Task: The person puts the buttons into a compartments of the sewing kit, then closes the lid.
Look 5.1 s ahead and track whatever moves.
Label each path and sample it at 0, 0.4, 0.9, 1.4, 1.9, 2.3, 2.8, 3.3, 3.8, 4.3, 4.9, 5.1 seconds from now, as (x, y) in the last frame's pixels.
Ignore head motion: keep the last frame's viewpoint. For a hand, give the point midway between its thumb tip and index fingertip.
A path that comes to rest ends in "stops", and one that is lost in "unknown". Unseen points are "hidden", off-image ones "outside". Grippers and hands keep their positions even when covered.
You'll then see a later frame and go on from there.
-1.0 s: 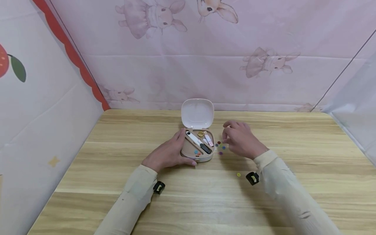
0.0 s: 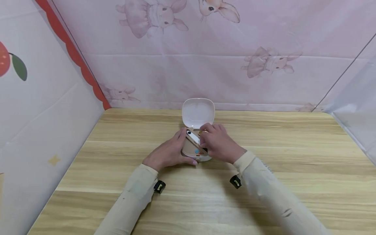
right hand: (201, 147) (195, 151) (194, 153) (193, 153) (193, 153) (193, 153) (193, 152) (195, 150) (207, 144) (219, 144) (230, 157) (231, 161)

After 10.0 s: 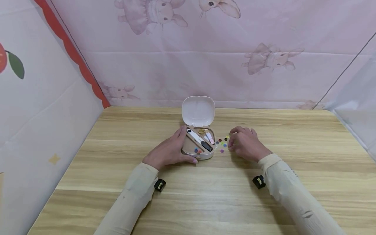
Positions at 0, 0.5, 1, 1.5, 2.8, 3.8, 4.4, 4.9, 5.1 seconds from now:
right hand: (228, 149) (229, 150) (230, 150) (230, 144) (203, 142) (192, 149) stops

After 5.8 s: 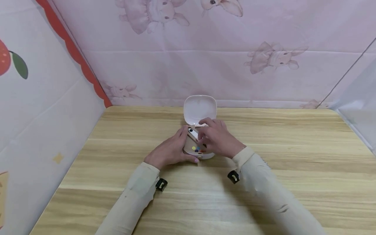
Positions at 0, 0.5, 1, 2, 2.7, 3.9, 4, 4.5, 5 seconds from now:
right hand: (197, 143) (218, 137) (225, 140) (225, 144) (226, 144) (228, 143) stops

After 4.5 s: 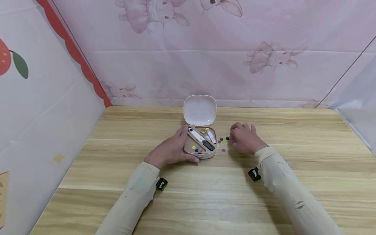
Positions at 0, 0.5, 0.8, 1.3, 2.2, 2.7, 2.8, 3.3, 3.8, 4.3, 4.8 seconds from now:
right hand: (230, 143) (230, 142) (226, 139) (214, 138) (196, 144) stops

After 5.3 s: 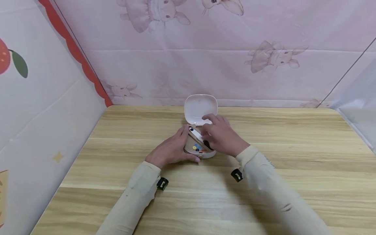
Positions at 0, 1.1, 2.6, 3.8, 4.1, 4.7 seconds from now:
right hand: (200, 138) (221, 145) (224, 146) stops

